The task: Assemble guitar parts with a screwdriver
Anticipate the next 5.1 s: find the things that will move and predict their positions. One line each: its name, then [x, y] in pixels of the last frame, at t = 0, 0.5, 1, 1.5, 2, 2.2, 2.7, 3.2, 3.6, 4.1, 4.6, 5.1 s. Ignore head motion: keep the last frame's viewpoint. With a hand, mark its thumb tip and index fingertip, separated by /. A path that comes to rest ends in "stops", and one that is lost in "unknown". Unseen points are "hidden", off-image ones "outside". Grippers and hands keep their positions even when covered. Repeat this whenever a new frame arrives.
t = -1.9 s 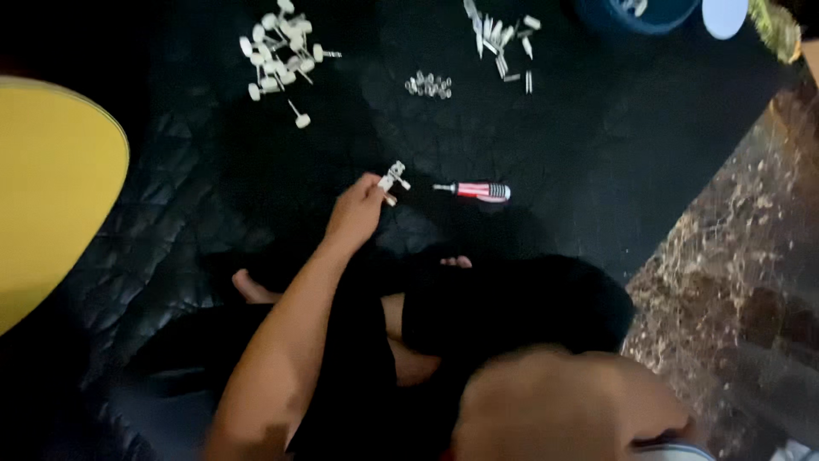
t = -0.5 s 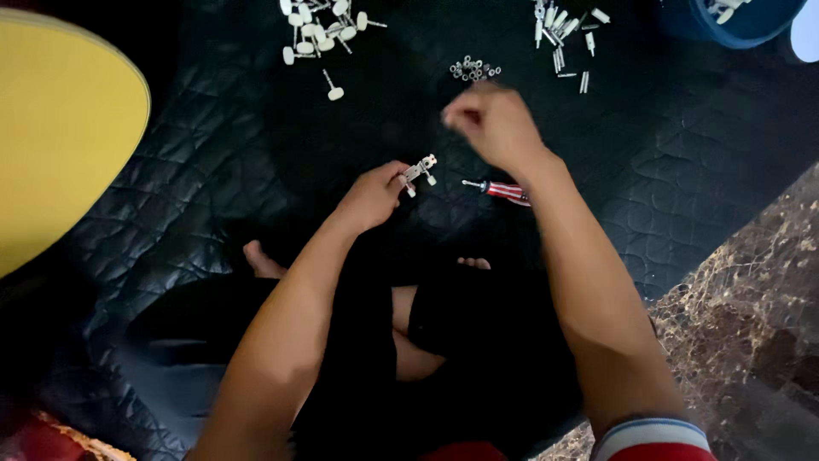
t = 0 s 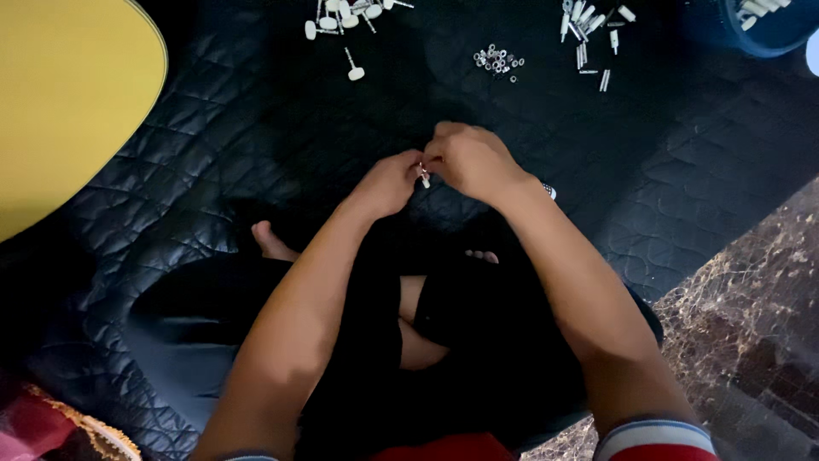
metal tuning machine plate with white knobs: [422, 172] [422, 171] [423, 172] [433, 157] [435, 157] [434, 157] [434, 159] [434, 158] [424, 167] [423, 170] stops
right hand: [422, 162]/[426, 165] [427, 159]/[430, 162] [429, 157]/[433, 160] [524, 85]/[520, 80] [495, 88]/[490, 74] [494, 83]/[493, 69] [496, 80]/[492, 80] [469, 109]/[460, 104] [436, 160]/[427, 161] [428, 164]/[437, 172] [423, 157]/[434, 169] [423, 163]/[425, 166]

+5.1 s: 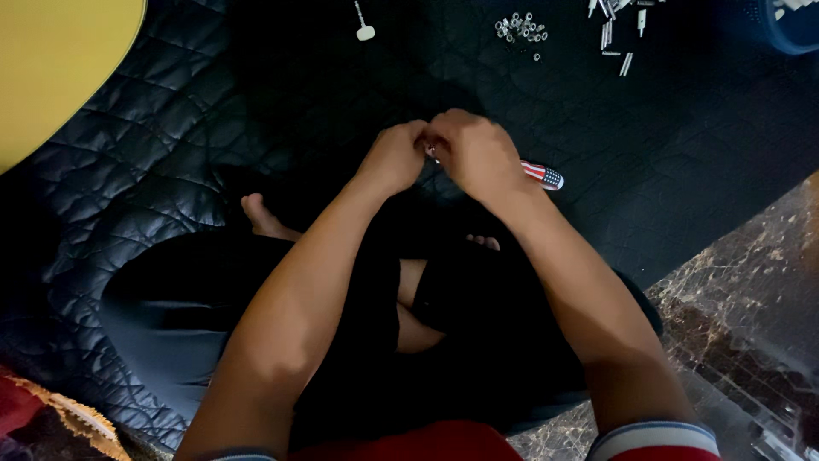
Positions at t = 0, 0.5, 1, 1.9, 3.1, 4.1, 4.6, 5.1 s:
metal tuning machine plate with white knobs: [431, 151] [433, 144] [433, 145] [434, 145] [433, 149] [434, 152] [447, 141] [449, 137]
stars-and-stripes screwdriver: [537, 173] [537, 173] [537, 173] [537, 173] [537, 173] [537, 173] [526, 164] [519, 159]
right hand: [431, 140]/[433, 143] [444, 134]/[440, 133] [444, 135]/[440, 134] [442, 135]/[439, 135] [447, 137]/[437, 141] [445, 140]/[438, 144] [458, 128]/[458, 125] [540, 183]/[537, 157]

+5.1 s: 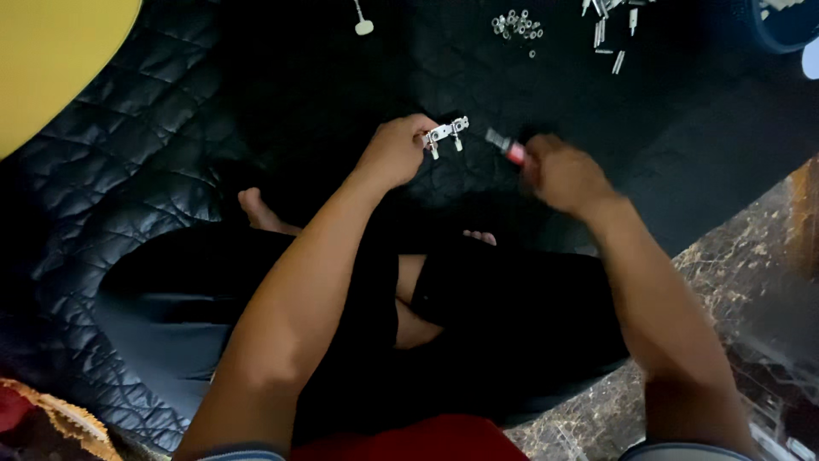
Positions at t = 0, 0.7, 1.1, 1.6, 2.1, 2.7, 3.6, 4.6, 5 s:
stars-and-stripes screwdriver: [514, 151] [475, 164] [469, 161] [467, 162] [467, 161] [462, 151] [462, 137] [458, 142] [457, 145]
right hand: [533, 177]/[530, 151] [479, 190]/[480, 160] [474, 186]/[474, 159] [471, 183]/[473, 160] [471, 181]/[472, 157] [468, 168]/[471, 150] [463, 147]/[476, 136] [455, 156]/[466, 138] [456, 160]/[463, 140]

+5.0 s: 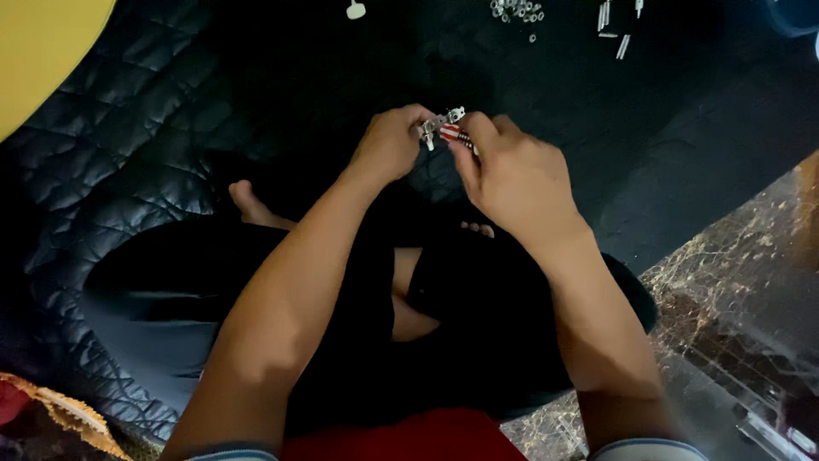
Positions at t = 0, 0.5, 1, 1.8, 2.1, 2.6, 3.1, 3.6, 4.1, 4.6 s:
right hand: [456, 151]/[463, 130] [455, 154]/[486, 138] [461, 138]/[496, 132] [476, 150]/[477, 124] [475, 155]/[479, 141] [455, 151]/[469, 143] [455, 154]/[465, 133] [450, 137]/[465, 132] [453, 163]/[467, 158] [459, 161]/[466, 155]

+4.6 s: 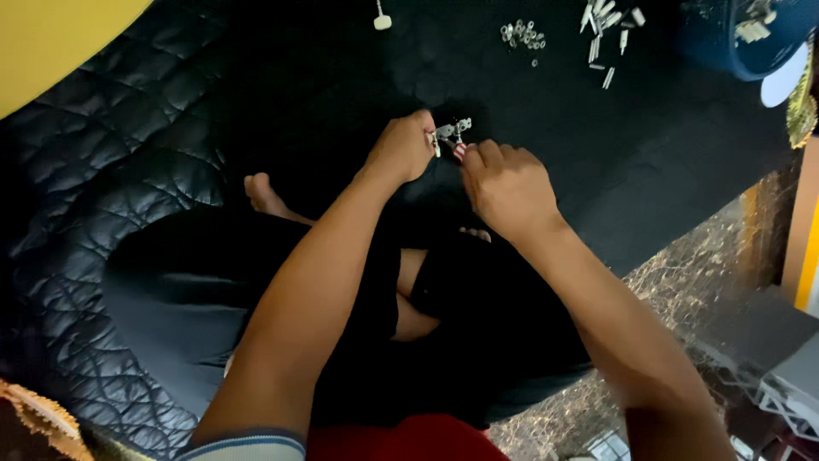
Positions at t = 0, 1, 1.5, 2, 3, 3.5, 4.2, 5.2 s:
metal tuning machine plate with white knobs: [449, 131] [448, 131] [447, 132] [448, 126] [501, 93] [523, 121] [520, 125] [525, 132]
stars-and-stripes screwdriver: [461, 152] [474, 154] [469, 154] [464, 146] [477, 143] [477, 165] stops
left hand: [428, 139]/[432, 138] [428, 138]/[433, 138] [425, 138]/[432, 139] [426, 139]/[432, 134] [486, 109]/[487, 111] [496, 124]/[508, 134] [493, 123]/[508, 129] [501, 126]/[517, 125]
right hand: [468, 168]/[475, 163] [468, 168]/[474, 146] [465, 160]/[475, 151] [478, 163]/[475, 150] [484, 157]/[484, 137] [550, 145]/[569, 95] [535, 147]/[554, 145] [544, 146]/[533, 153]

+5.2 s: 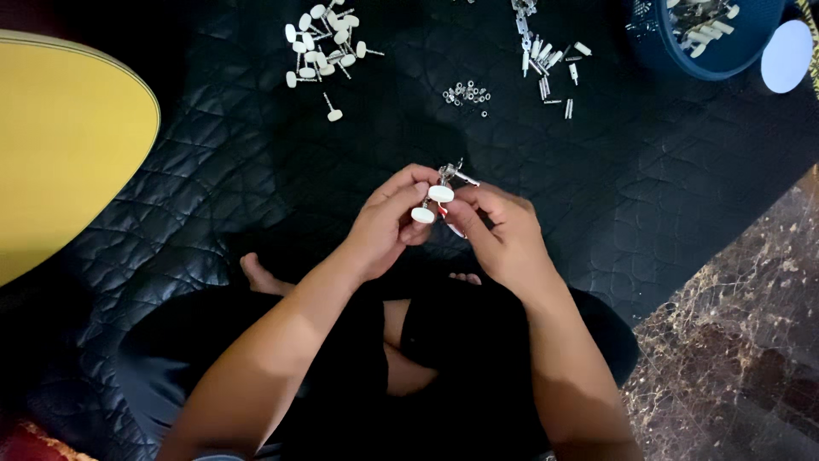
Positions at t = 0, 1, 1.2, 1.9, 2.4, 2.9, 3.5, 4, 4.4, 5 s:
metal tuning machine plate with white knobs: [439, 190] [420, 148] [419, 151] [368, 112] [389, 109] [464, 160] [491, 197] [492, 201] [492, 213] [494, 215]
tuning peg with white knob: [333, 110] [333, 110] [333, 110] [329, 114] [442, 203] [464, 223] [421, 192] [418, 193] stops
left hand: [424, 187]/[441, 182] [412, 178]/[416, 151] [416, 184]/[418, 154] [367, 176]/[356, 106] [377, 169]/[380, 125] [426, 197]/[438, 179] [442, 216]/[453, 198] [439, 207]/[456, 193] [428, 210]/[450, 194] [427, 220]/[441, 206]
right hand: [446, 201]/[443, 208] [446, 211]/[450, 185] [435, 206]/[436, 182] [337, 137]/[335, 125] [443, 207]/[444, 187] [465, 232]/[477, 216] [465, 221]/[475, 215] [455, 216]/[469, 211] [450, 220]/[464, 214] [455, 223]/[467, 216]

